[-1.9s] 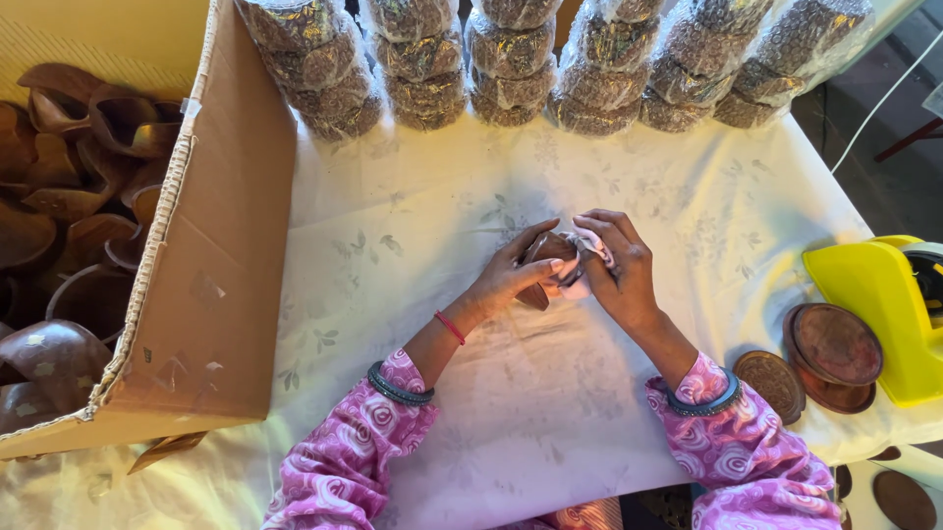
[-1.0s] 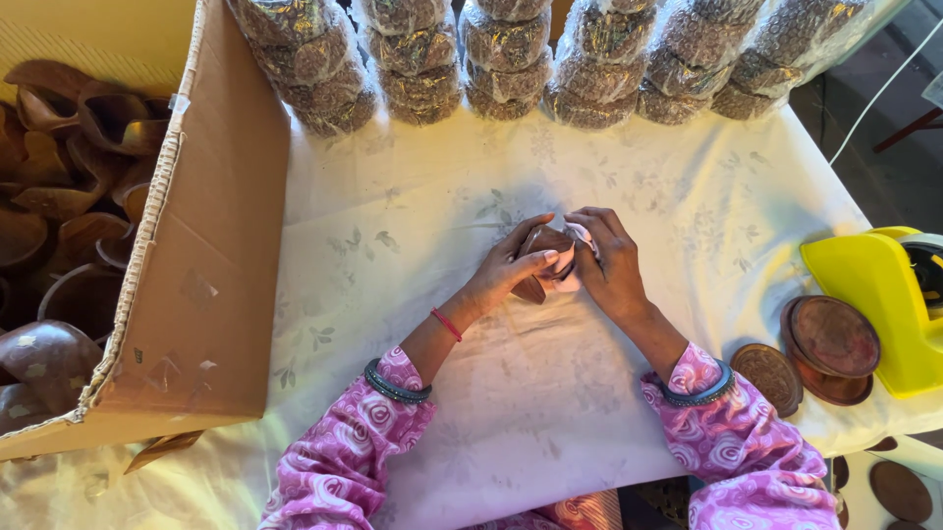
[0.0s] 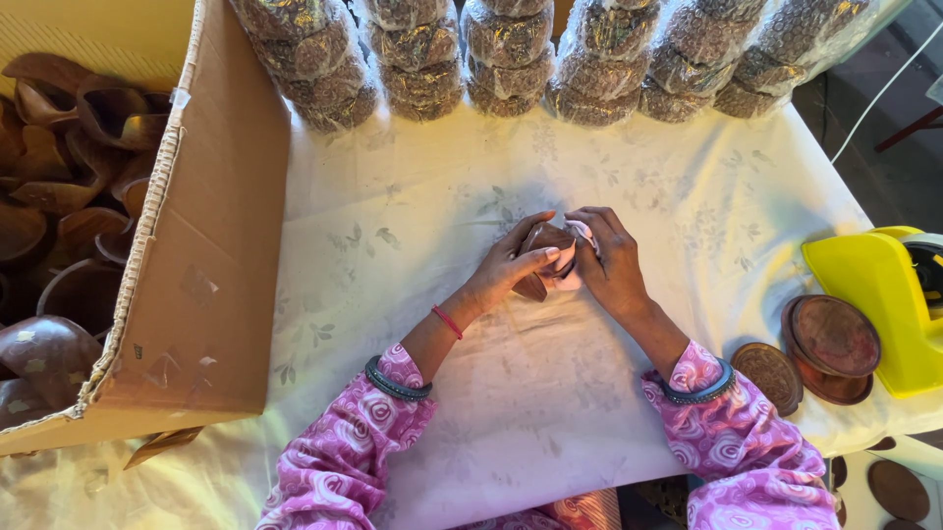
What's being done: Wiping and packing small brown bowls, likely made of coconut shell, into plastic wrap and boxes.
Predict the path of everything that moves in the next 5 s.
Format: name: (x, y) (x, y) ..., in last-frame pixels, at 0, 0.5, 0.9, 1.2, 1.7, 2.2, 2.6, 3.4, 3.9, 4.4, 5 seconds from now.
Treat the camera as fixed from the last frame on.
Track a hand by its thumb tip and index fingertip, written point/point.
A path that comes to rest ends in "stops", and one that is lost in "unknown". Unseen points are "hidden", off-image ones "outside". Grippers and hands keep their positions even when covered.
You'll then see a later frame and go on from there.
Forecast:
pink wiping cloth: (572, 253) (572, 252) (570, 254) (573, 254) (561, 258) (545, 266) (561, 277) (545, 284) (549, 279) (557, 271) (557, 274)
left hand: (550, 252)/(552, 214) (550, 250)/(553, 214) (550, 251)/(552, 215) (539, 237)/(544, 209) (528, 228)/(540, 206) (523, 217)/(544, 209) (540, 232)/(537, 193) (534, 229)/(548, 204) stops
right hand: (581, 233)/(571, 216) (578, 231)/(568, 218) (576, 231)/(568, 219) (574, 235)/(571, 213) (563, 252)/(561, 214) (532, 277)/(534, 243) (544, 263)/(540, 239) (538, 282)/(533, 240) (548, 272)/(536, 253) stops

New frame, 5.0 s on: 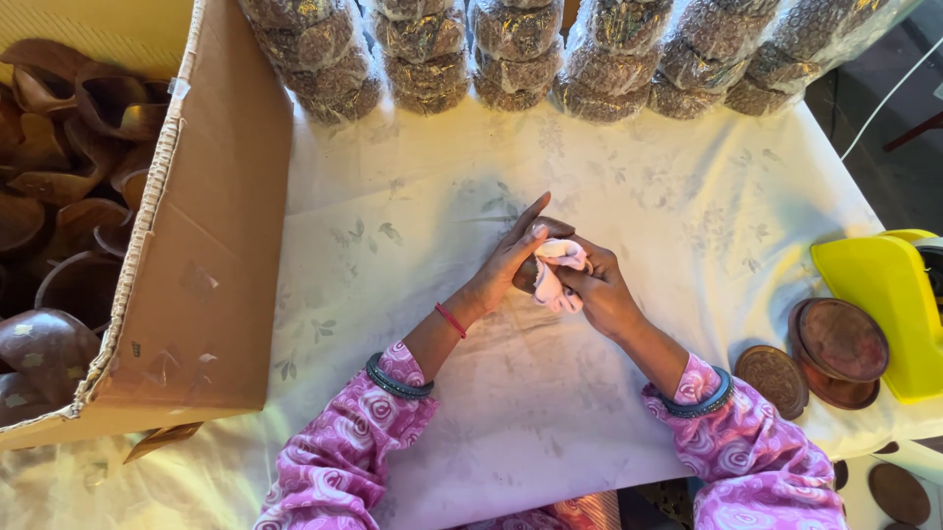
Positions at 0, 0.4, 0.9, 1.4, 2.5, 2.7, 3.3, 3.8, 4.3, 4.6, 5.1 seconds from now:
small brown wooden bowl: (541, 253) (536, 265) stops
pink wiping cloth: (558, 274) (554, 284) (554, 288) (562, 284) (558, 294) stops
left hand: (539, 228)/(549, 197) (539, 227)/(553, 204) (542, 231)/(558, 206) (543, 231)/(556, 201) (539, 228)/(563, 209) (545, 235)/(563, 208) (547, 228)/(570, 218) stops
right hand: (556, 270)/(543, 249) (550, 284)/(534, 248) (552, 292)/(536, 260) (561, 286)/(544, 258) (552, 294)/(539, 268) (561, 290)/(540, 270) (551, 293)/(536, 263) (553, 295)/(537, 264) (551, 293)/(535, 256) stops

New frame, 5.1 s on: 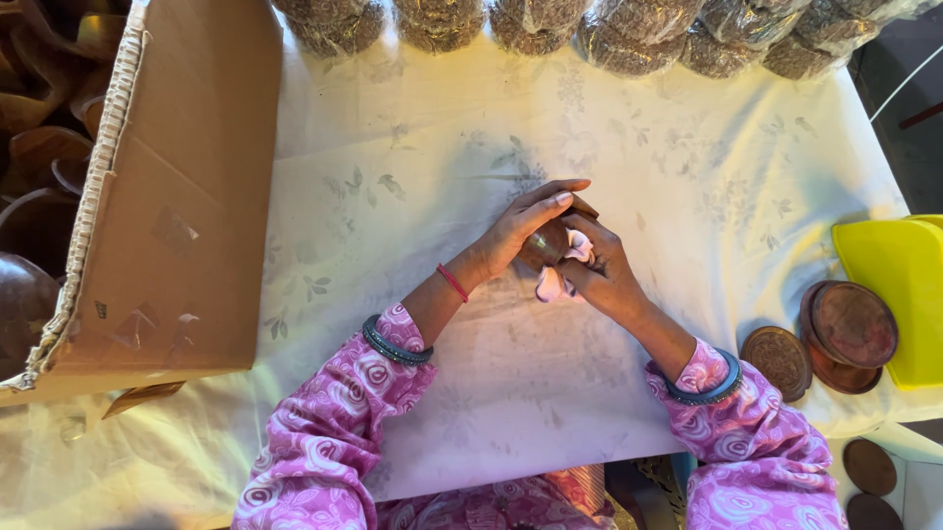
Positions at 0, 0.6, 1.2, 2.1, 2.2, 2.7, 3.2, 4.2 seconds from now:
left hand: (565, 196)/(589, 186) (566, 197)/(590, 187) (559, 195)/(579, 162) (562, 194)/(581, 169) (559, 191)/(579, 166) (561, 193)/(584, 170) (565, 197)/(586, 173) (561, 194)/(586, 178)

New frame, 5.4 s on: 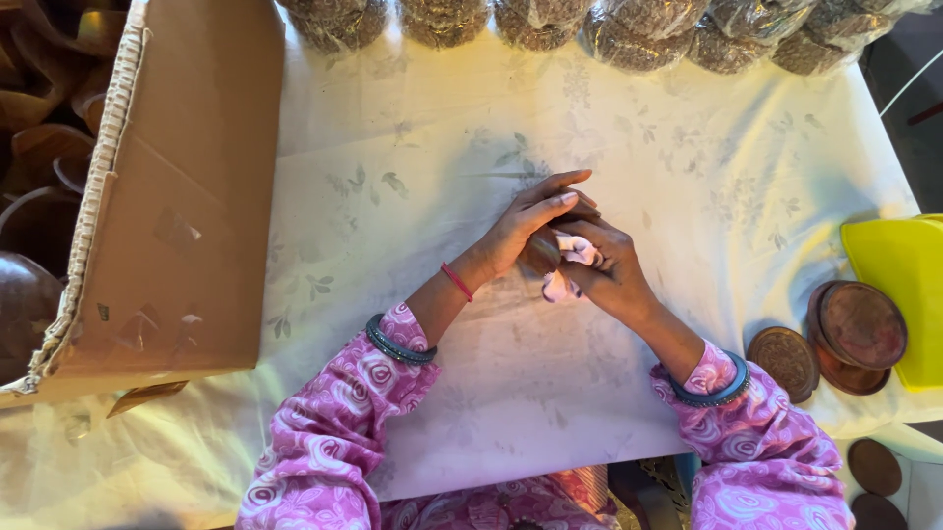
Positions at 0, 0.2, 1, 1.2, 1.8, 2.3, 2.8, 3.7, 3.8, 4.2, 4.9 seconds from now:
small brown wooden bowl: (548, 240) (548, 241) (547, 241) (547, 241) (547, 240) (566, 219) (573, 220) (568, 218) (568, 216) (561, 227) (558, 230)
pink wiping cloth: (570, 264) (570, 266) (566, 264) (567, 265) (563, 266) (588, 240) (596, 240) (570, 258) (570, 257) stops
left hand: (568, 197)/(591, 177) (569, 197)/(590, 177) (569, 197)/(592, 187) (569, 197)/(592, 188) (568, 196)/(591, 186) (570, 193)/(582, 161) stops
right hand: (567, 267)/(551, 231) (566, 267)/(552, 228) (565, 266)/(551, 227) (566, 266)/(551, 226) (562, 268)/(550, 231) (585, 235)/(573, 213) (594, 232)/(584, 212) (574, 252)/(562, 225) (574, 249)/(562, 226) (574, 247)/(563, 230) (575, 245)/(562, 222)

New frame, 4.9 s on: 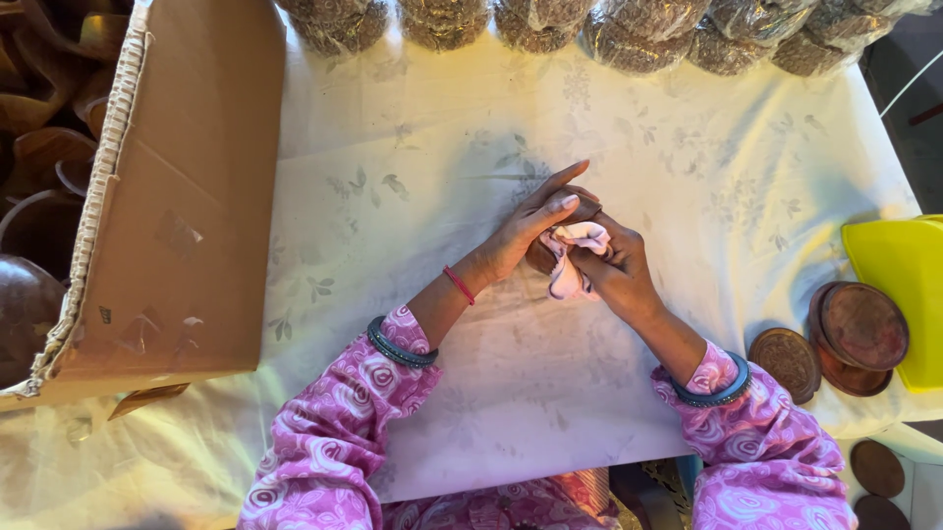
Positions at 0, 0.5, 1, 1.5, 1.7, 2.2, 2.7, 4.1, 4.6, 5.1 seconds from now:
small brown wooden bowl: (557, 233) (557, 232) (555, 232) (556, 232) (556, 232) (556, 232) (555, 233) (573, 218) (558, 215) (569, 223)
pink wiping cloth: (573, 253) (569, 252) (567, 251) (569, 252) (569, 252) (568, 252) (567, 251) (598, 240) (590, 235) (613, 208)
left hand: (568, 198)/(585, 166) (568, 194)/(592, 181) (568, 194)/(590, 184) (569, 194)/(591, 185) (568, 194)/(592, 185) (568, 194)/(591, 185) (566, 193)/(589, 186) (570, 195)/(581, 159) (550, 173)/(574, 171) (571, 205)/(578, 162)
right hand: (574, 248)/(561, 225) (573, 248)/(560, 225) (572, 249)/(560, 229) (573, 249)/(560, 231) (574, 249)/(561, 229) (573, 247)/(558, 227) (572, 248)/(558, 231) (593, 232)/(582, 207) (593, 235)/(588, 204) (604, 215)/(605, 189)

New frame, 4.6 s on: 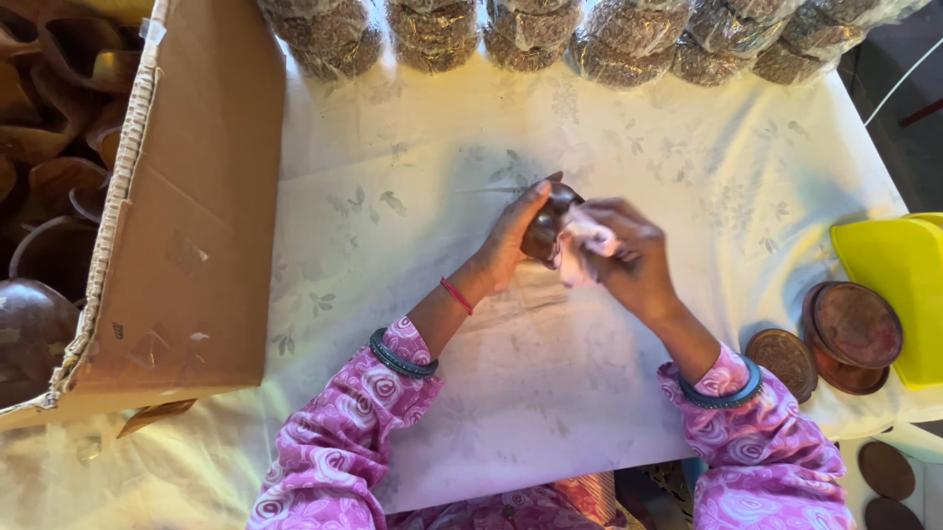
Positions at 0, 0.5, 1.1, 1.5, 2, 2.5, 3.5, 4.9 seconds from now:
small brown wooden bowl: (551, 225) (562, 232) (544, 218) (561, 225) (567, 231) (552, 219) (570, 251) (566, 245)
pink wiping cloth: (582, 243) (603, 216) (592, 226) (603, 215) (574, 255) (575, 240) (635, 216) (619, 213)
left hand: (542, 185)/(565, 182) (562, 214)/(568, 173) (530, 196)/(564, 179) (545, 196)/(578, 218) (559, 206)/(583, 207) (545, 201)/(567, 191) (563, 208)/(556, 226) (590, 271)/(573, 248)
right hand: (585, 243)/(579, 213) (595, 224)/(595, 199) (581, 233)/(586, 208) (594, 226)/(607, 190) (574, 253)/(567, 222) (575, 252)/(564, 229) (618, 214)/(616, 202) (612, 217)/(611, 200)

